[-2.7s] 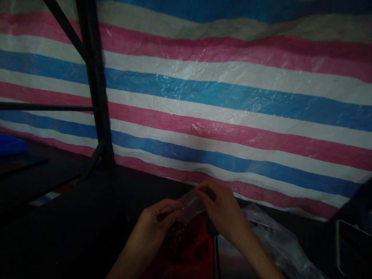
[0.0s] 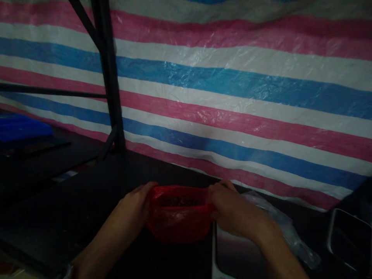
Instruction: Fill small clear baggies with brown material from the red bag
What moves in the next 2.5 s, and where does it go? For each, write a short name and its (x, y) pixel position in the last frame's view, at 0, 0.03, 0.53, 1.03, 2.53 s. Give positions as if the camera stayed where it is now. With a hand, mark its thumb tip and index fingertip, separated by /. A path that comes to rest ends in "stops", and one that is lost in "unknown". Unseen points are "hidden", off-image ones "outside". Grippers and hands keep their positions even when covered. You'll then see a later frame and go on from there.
small clear plastic baggie: hidden hidden (219, 198) (215, 193) (189, 176)
red plastic bag of brown material: (180, 213) (181, 215) (188, 209) stops
left hand: (149, 194)/(158, 186) (148, 195)/(158, 186) (171, 180)/(181, 172) unknown
right hand: (211, 210)/(201, 218) (209, 213)/(201, 221) (236, 186)/(232, 183) (225, 196)/(219, 194) (198, 179)/(194, 182)

